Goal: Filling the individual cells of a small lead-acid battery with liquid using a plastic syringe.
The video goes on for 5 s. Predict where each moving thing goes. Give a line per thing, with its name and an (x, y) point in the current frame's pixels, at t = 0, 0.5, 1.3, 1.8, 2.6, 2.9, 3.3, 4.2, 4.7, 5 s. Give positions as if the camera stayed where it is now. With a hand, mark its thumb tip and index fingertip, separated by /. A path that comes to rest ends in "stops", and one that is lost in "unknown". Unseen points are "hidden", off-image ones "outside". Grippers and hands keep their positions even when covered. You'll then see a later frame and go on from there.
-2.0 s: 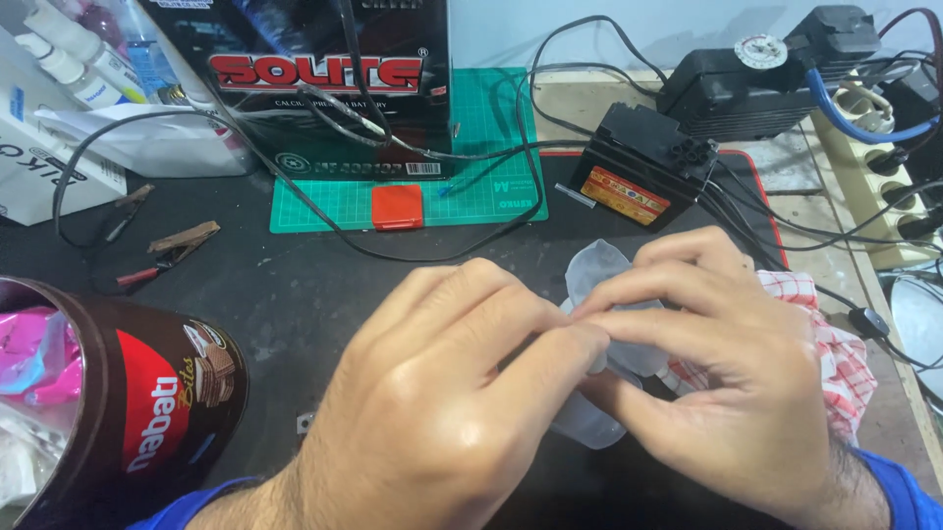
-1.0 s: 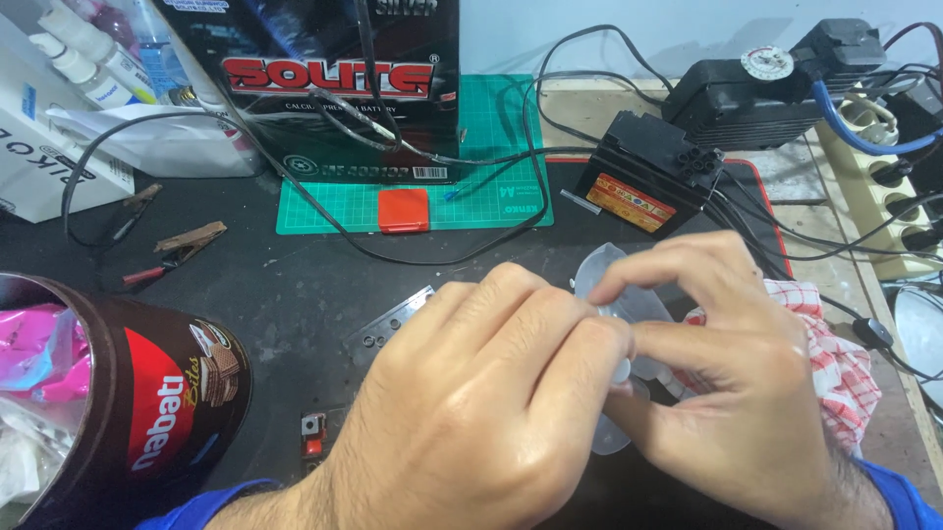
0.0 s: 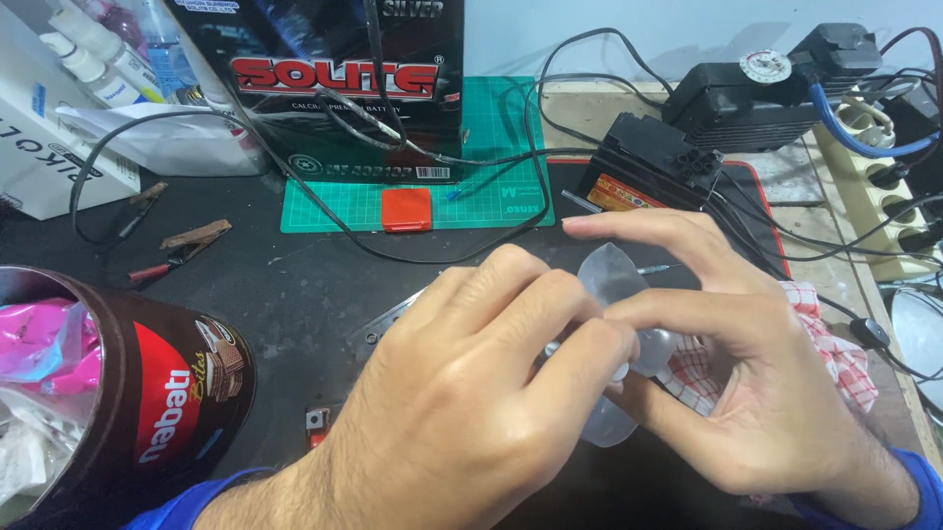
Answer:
plastic syringe with blue needle hub: (617, 370) (626, 367) (654, 366) (630, 354) (656, 363) (660, 362) (646, 358) (657, 366) stops
left hand: (593, 313)/(600, 334) (599, 308)/(593, 342) (608, 299)/(614, 348) (608, 311)/(609, 332) (615, 312)/(620, 351) (607, 362)/(629, 350) (569, 321)/(622, 331) (564, 335)/(617, 363) (559, 347)/(653, 355) (556, 340)/(648, 348)
right hand: (598, 364)/(580, 350) (604, 364)/(615, 387) (621, 368)/(595, 369) (606, 351)/(609, 362) (600, 356)/(577, 355) (627, 354)/(588, 354) (602, 355)/(598, 340) (608, 355)/(578, 354) (622, 353)/(598, 360) (589, 358)/(583, 346)

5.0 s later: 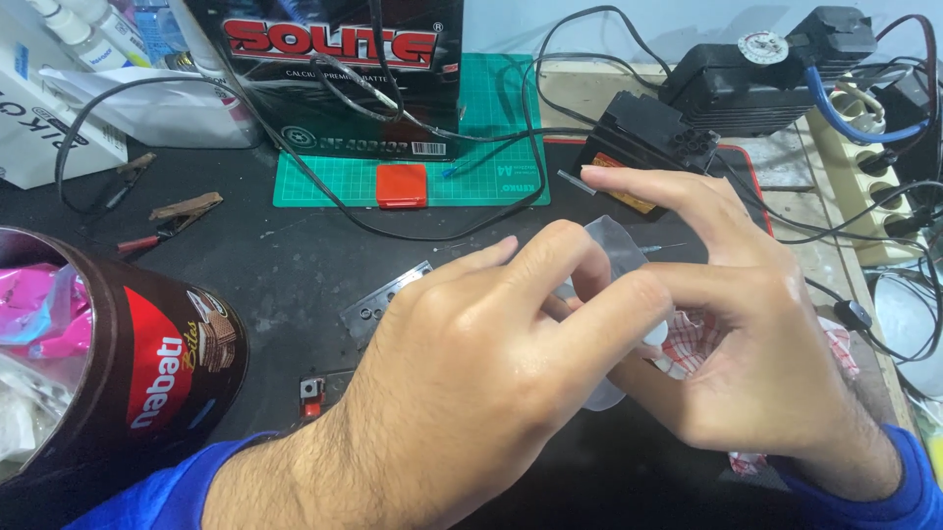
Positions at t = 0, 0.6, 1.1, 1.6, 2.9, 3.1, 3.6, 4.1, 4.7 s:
plastic syringe with blue needle hub: (651, 333) (641, 343) (651, 344) (665, 314) outside outside outside outside outside
left hand: (551, 302)/(642, 306) (554, 313)/(645, 329) (555, 324)/(665, 308) (517, 499)/(467, 327) (321, 518)/(280, 416) (312, 522)/(275, 414) outside/(203, 446) outside/(215, 445) outside/(240, 427)
right hand: (583, 323)/(577, 312) (613, 324)/(560, 310) (600, 319)/(558, 283) (632, 315)/(628, 323) unknown

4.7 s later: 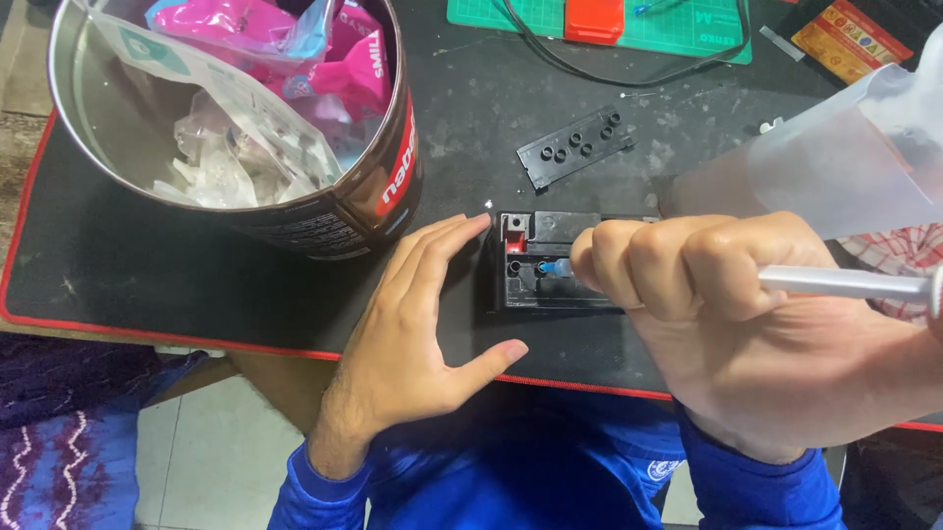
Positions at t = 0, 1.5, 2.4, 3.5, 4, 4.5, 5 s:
plastic syringe with blue needle hub: (707, 275) (848, 290) (821, 280) (733, 259) (698, 253) (759, 268) (740, 258)
left hand: (522, 346)/(485, 222) (523, 322)/(491, 214) (533, 342)/(490, 212) stops

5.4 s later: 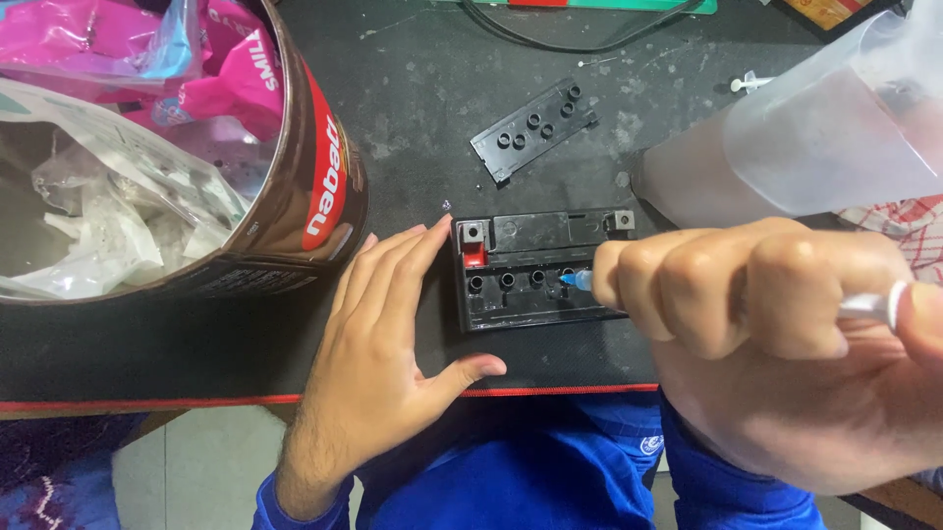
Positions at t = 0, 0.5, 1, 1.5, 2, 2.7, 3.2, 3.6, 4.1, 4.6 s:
plastic syringe with blue needle hub: (722, 294) (790, 307) (754, 312) (738, 303) (727, 311) (734, 333) (712, 318) (773, 323) (764, 326) (700, 326)
right hand: (911, 301)/(813, 341) outside/(898, 357) (912, 322)/(838, 366) (910, 324)/(799, 321) (860, 310)/(793, 308) (898, 354)/(814, 330) (815, 331)/(781, 313) (932, 327)/(875, 315) (901, 348)/(855, 310) (763, 339)/(774, 312)

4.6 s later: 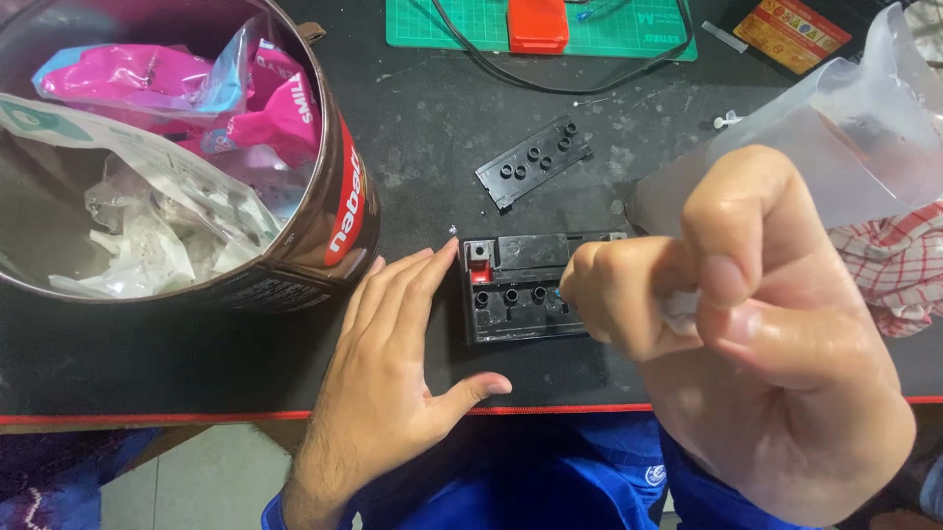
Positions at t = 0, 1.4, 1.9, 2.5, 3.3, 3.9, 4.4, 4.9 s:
plastic syringe with blue needle hub: (673, 308) (699, 459) (747, 474) (772, 464) (799, 446) (802, 431) stops
left hand: (515, 387)/(453, 247) outside outside (667, 526)/outside outside outside outside outside
right hand: (722, 313)/(734, 295) outside outside outside outside outside outside outside

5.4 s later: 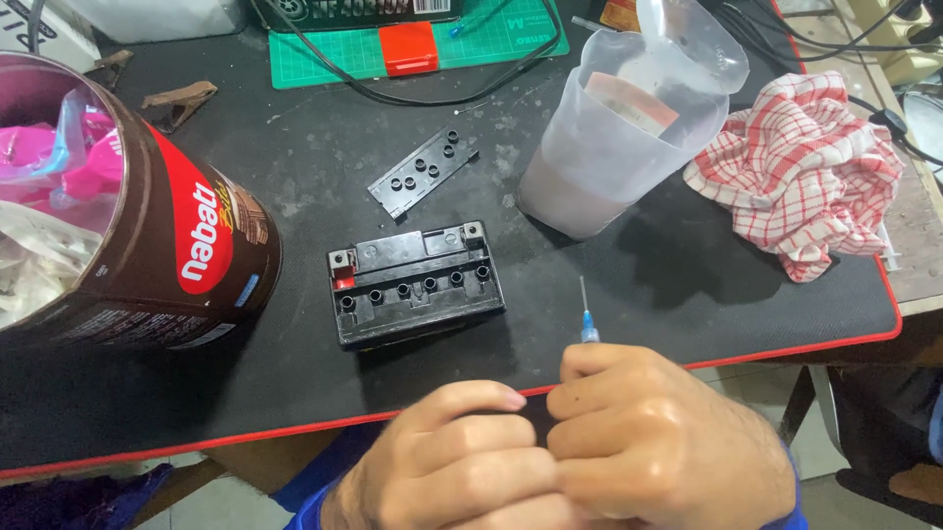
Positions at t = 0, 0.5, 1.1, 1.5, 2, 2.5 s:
plastic syringe with blue needle hub: (595, 371) (579, 368) (574, 364) (572, 359) (885, 353) outside
left hand: (559, 482)/(570, 485) (546, 485)/(566, 497) (531, 494)/(547, 497) (543, 484)/(570, 498) (583, 490)/(558, 514) (711, 103)/(636, 147)
right hand: (554, 498)/(615, 487) (540, 500)/(601, 483) (536, 493)/(612, 488) (544, 493)/(604, 484) outside outside

